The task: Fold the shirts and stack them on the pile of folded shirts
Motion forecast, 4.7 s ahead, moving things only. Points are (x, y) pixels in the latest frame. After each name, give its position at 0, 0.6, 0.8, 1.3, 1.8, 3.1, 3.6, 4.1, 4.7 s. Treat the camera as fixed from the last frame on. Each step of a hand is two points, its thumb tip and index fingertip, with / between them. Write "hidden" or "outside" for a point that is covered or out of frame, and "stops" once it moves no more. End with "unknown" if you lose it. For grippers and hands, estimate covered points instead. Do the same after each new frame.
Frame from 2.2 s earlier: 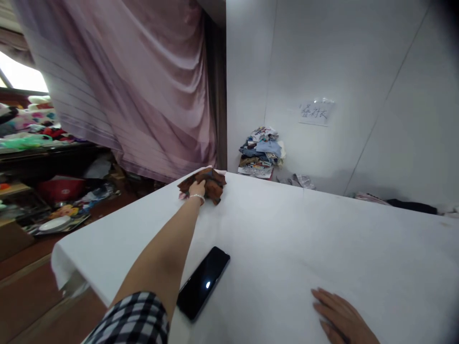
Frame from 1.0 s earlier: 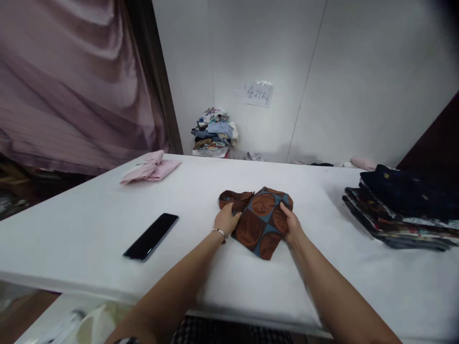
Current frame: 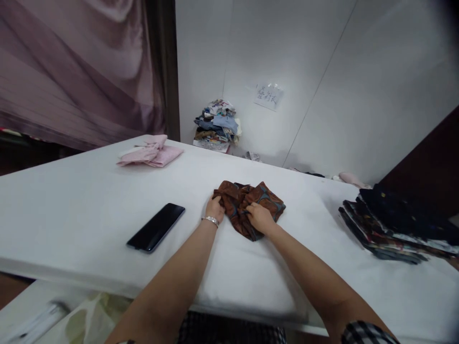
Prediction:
brown and teal patterned shirt: (248, 205) (265, 215) (267, 217) (264, 216) (259, 225) (256, 147) (276, 176) (259, 212) (258, 203)
left hand: (224, 194)/(222, 191) (217, 193)/(217, 188) (215, 194)/(215, 186) (206, 187)/(211, 186) unknown
right hand: (247, 216)/(244, 212) (317, 233)/(318, 229) (294, 217)/(294, 214) (256, 243)/(254, 250) (244, 191)/(247, 192) (357, 117)/(353, 115) (360, 160)/(355, 157) (333, 224)/(334, 220) (309, 254)/(305, 240)

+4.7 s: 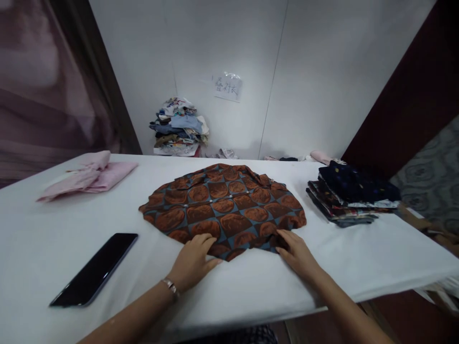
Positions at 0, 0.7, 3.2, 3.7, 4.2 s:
brown and teal patterned shirt: (224, 207) (219, 209) (214, 232) (215, 205) (210, 202)
left hand: (218, 260)/(220, 242) (188, 230)/(198, 218) (152, 299)/(168, 293) (156, 219)/(163, 215) (173, 225)/(160, 211)
right hand: (280, 245)/(276, 232) (288, 233)/(285, 231) unknown

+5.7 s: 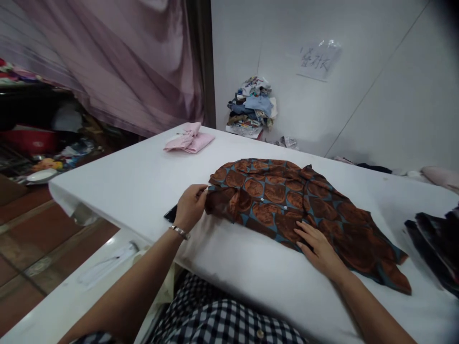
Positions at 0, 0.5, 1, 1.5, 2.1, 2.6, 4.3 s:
brown and teal patterned shirt: (290, 208) (294, 207) (298, 211) (282, 207) (273, 203) (262, 196) (266, 199)
left hand: (207, 194)/(210, 192) (227, 226)/(228, 226) (188, 211)/(191, 208) (231, 225)/(233, 213) (228, 209)/(225, 210) (228, 190)/(223, 193) unknown
right hand: (299, 244)/(293, 231) (302, 246)/(295, 235) (303, 256)/(295, 240) (346, 231)/(341, 226) (309, 195)/(314, 202) (327, 176)/(327, 184) (385, 251)/(376, 252)

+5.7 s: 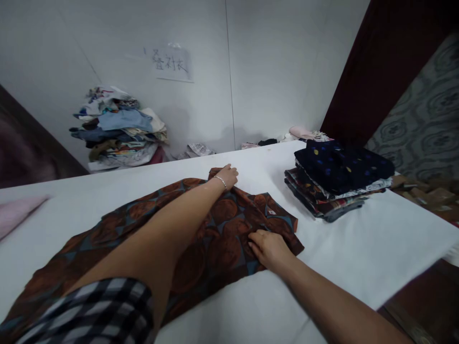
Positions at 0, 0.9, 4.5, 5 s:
brown and teal patterned shirt: (201, 244) (179, 250) (150, 256) (158, 265)
left hand: (232, 183)/(233, 186) (164, 287)/(165, 297) unknown
right hand: (251, 243)/(248, 243) (266, 231)/(262, 229) (278, 242)/(266, 234) (284, 239)/(271, 235)

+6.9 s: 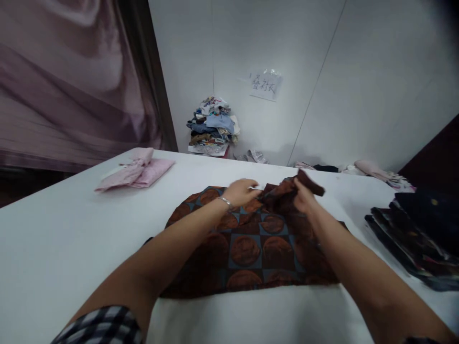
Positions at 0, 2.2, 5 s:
brown and teal patterned shirt: (244, 244) (257, 260) (240, 246)
left hand: (260, 195)/(260, 191) (212, 258)/(211, 258) unknown

